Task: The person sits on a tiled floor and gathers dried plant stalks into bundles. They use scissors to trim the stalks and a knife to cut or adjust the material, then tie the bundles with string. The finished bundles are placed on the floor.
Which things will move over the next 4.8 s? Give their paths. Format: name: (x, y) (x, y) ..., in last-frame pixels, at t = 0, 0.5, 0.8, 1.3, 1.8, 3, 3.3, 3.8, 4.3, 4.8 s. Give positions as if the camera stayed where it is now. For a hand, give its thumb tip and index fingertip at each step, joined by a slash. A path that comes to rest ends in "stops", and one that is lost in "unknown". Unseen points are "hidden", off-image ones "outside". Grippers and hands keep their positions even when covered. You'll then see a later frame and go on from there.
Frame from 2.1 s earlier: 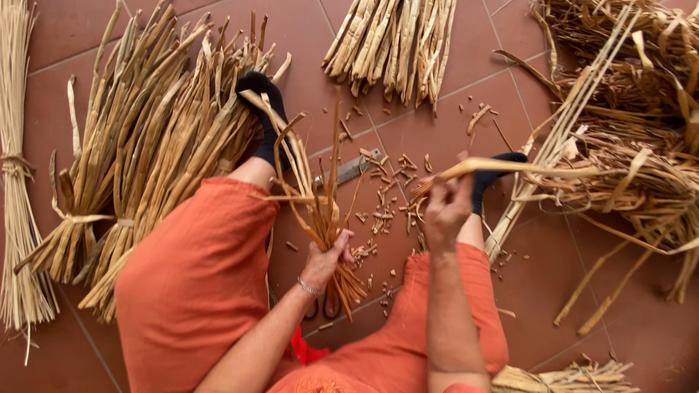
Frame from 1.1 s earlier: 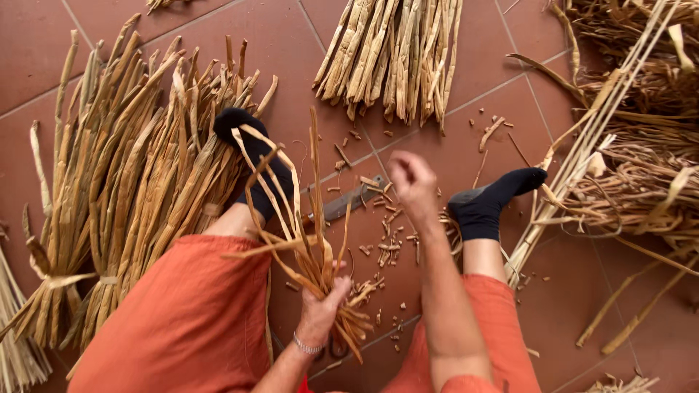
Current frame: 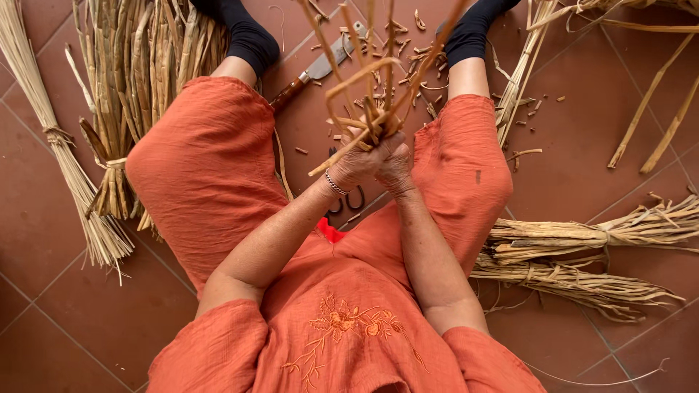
long untied bunch of dried stalks: (377, 115) (401, 131) (470, 83) (497, 91) (496, 76) (480, 100) (469, 99) (484, 94) (491, 88) (482, 83)
small bunch of thin loose stalks: hidden hidden (206, 162) (262, 150) (270, 133) (114, 82) (30, 175) outside (356, 46) (356, 46)
left hand: (400, 139)/(397, 127) (408, 131)/(402, 116) (400, 142)/(388, 104) (244, 148)/(242, 149) (292, 156)/(251, 129) (285, 70)/(276, 65) (293, 79)/(284, 69) (196, 19)/outside (303, 35)/(298, 23) (146, 153)/(129, 148)
right hand: (365, 136)/(368, 134) (404, 108)/(390, 107) (421, 100)/(407, 90) (440, 98)/(433, 99) (435, 107)/(429, 107) (440, 92)/(435, 91) (437, 86)/(431, 87) (445, 93)/(440, 93) (460, 94)/(456, 99) (450, 100)/(451, 103)

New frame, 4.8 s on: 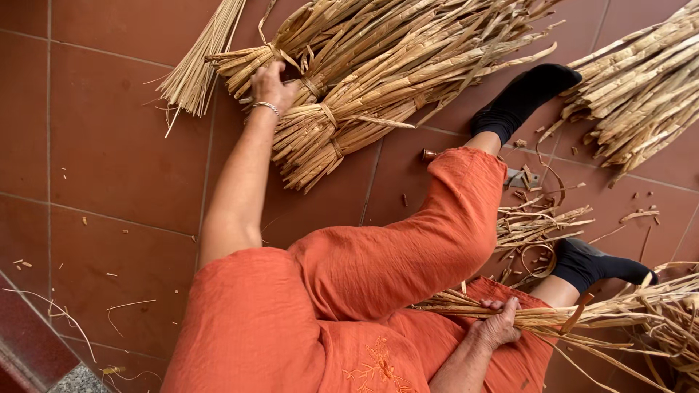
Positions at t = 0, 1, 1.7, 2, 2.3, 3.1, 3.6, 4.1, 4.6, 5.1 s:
long untied bunch of dried stalks: (546, 318) (547, 306) (543, 303) (538, 298) (544, 318) (535, 353) (503, 314) (497, 315) (499, 309) (497, 319)
thick tied bundle of dried stalks: (377, 79) (375, 82) (332, 70) (338, 64) (363, 64) stops
left hand: (297, 83)/(289, 64) (327, 140)/(328, 94) (296, 93)/(304, 94) (306, 80)/(299, 82) (262, 44)/(265, 49) (434, 232)/(439, 223) (452, 247)/(462, 239) (416, 274)/(434, 269) (416, 326)/(443, 277) (398, 293)/(403, 279)
right hand: (515, 297)/(513, 299) (511, 289)/(508, 292) (509, 286)/(508, 288) (506, 280)/(505, 285) (514, 295)/(511, 296) (516, 332)/(513, 325) (496, 296)/(488, 285) (501, 302)/(495, 290) (487, 295)/(482, 285) (491, 298)/(481, 299)

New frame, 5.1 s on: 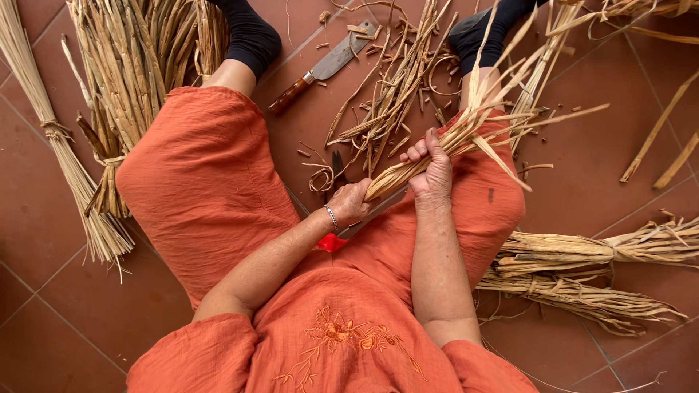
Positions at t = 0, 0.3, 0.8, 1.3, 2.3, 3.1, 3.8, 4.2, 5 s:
long untied bunch of dried stalks: (459, 136) (472, 142) (469, 141) (456, 140) (461, 137) (471, 135) (477, 142) (460, 132) (464, 122)
left hand: (377, 204)/(373, 190) (378, 185)/(382, 166) (364, 135)/(362, 134) (349, 177)/(349, 180) (353, 127)/(349, 108) (367, 182)/(374, 175) (360, 132)/(360, 124) (323, 143)/(334, 122) (354, 168)/(352, 162)
right hand: (435, 128)/(430, 137) (458, 133)/(442, 143) (451, 136)/(435, 135) (450, 127)/(434, 123) (438, 134)/(428, 133) (455, 131)/(440, 131) (452, 139)/(441, 143) (433, 131)/(428, 132) (428, 126)/(430, 123)

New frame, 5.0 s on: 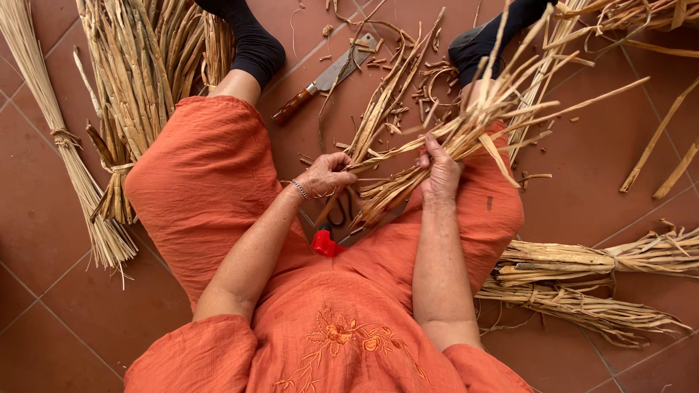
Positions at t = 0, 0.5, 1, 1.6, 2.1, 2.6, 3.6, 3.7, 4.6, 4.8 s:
long untied bunch of dried stalks: (464, 133) (500, 141) (511, 143) (495, 140) (447, 143) (444, 145) (487, 147) (487, 145) (417, 141) (411, 135)
left hand: (356, 177)/(354, 171) (343, 162)/(339, 154) (336, 148)/(331, 141) (338, 114)/(350, 116) (396, 135)/(399, 117) (417, 124)/(417, 107) (365, 219)/(365, 215) (365, 221)/(362, 217) (380, 67)/(386, 73) (390, 52)/(393, 56)
right hand: (429, 136)/(432, 134) (459, 135)/(470, 134) (472, 141)/(477, 143) (454, 140)/(447, 140) (429, 142)/(414, 138) (418, 148)/(414, 140) (476, 145)/(457, 141) (472, 148)/(456, 138) (396, 149)/(382, 159) (394, 151)/(382, 161)

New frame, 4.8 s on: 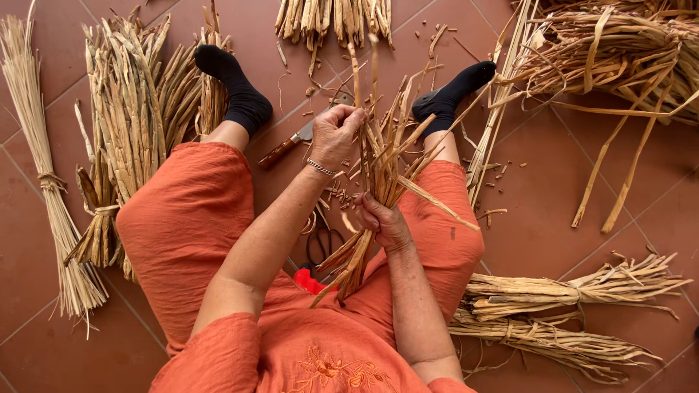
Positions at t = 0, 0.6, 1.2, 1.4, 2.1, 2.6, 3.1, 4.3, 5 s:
long untied bunch of dried stalks: (382, 180) (450, 187) (431, 181) (427, 180) (432, 185) (443, 185) (440, 182) (425, 187) (462, 190)
left hand: (362, 113)/(365, 116) (303, 146)/(304, 145) (323, 170)/(314, 168) (316, 157)/(315, 161) (339, 218)/(340, 221) (297, 181)/(299, 179) (330, 176)/(328, 167) (364, 215)/(366, 205) (343, 219)/(345, 209)
right hand: (368, 193)/(357, 202) (427, 182)/(419, 179) (406, 183)/(400, 182) (405, 179)/(398, 178) (425, 175)/(416, 169) (431, 179)/(418, 182) (412, 181)/(413, 178) (418, 181)/(405, 172) (438, 185)/(434, 185)

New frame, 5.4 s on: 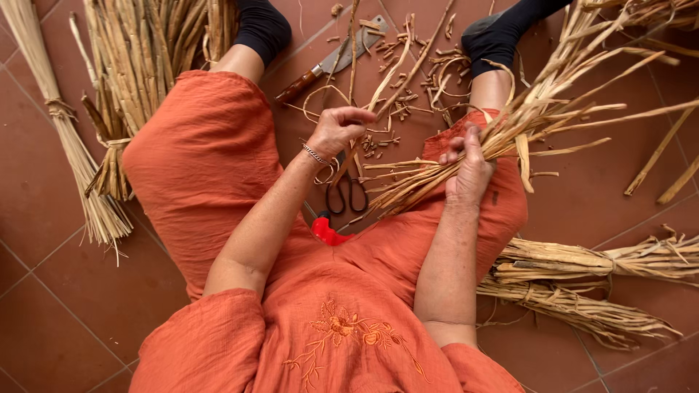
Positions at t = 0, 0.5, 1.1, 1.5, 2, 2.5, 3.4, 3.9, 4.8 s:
long untied bunch of dried stalks: (502, 133) (470, 136) (496, 137) (493, 134) (458, 135) (481, 131) (443, 125) (461, 133) (489, 134)
left hand: (363, 129)/(374, 117) (404, 159)/(414, 150) (339, 142)/(345, 134) (357, 140)/(362, 130) (402, 156)/(412, 149) (374, 176)/(375, 176) (380, 112)/(394, 93) (404, 95)/(400, 62) (358, 182)/(354, 188)
right hand: (471, 129)/(466, 128) (447, 134)/(444, 124) (467, 135)/(464, 136) (458, 135)/(459, 132) (438, 130)/(431, 126) (454, 131)/(445, 133) (412, 132)/(410, 128) (437, 135)/(430, 135) (469, 131)/(463, 133)

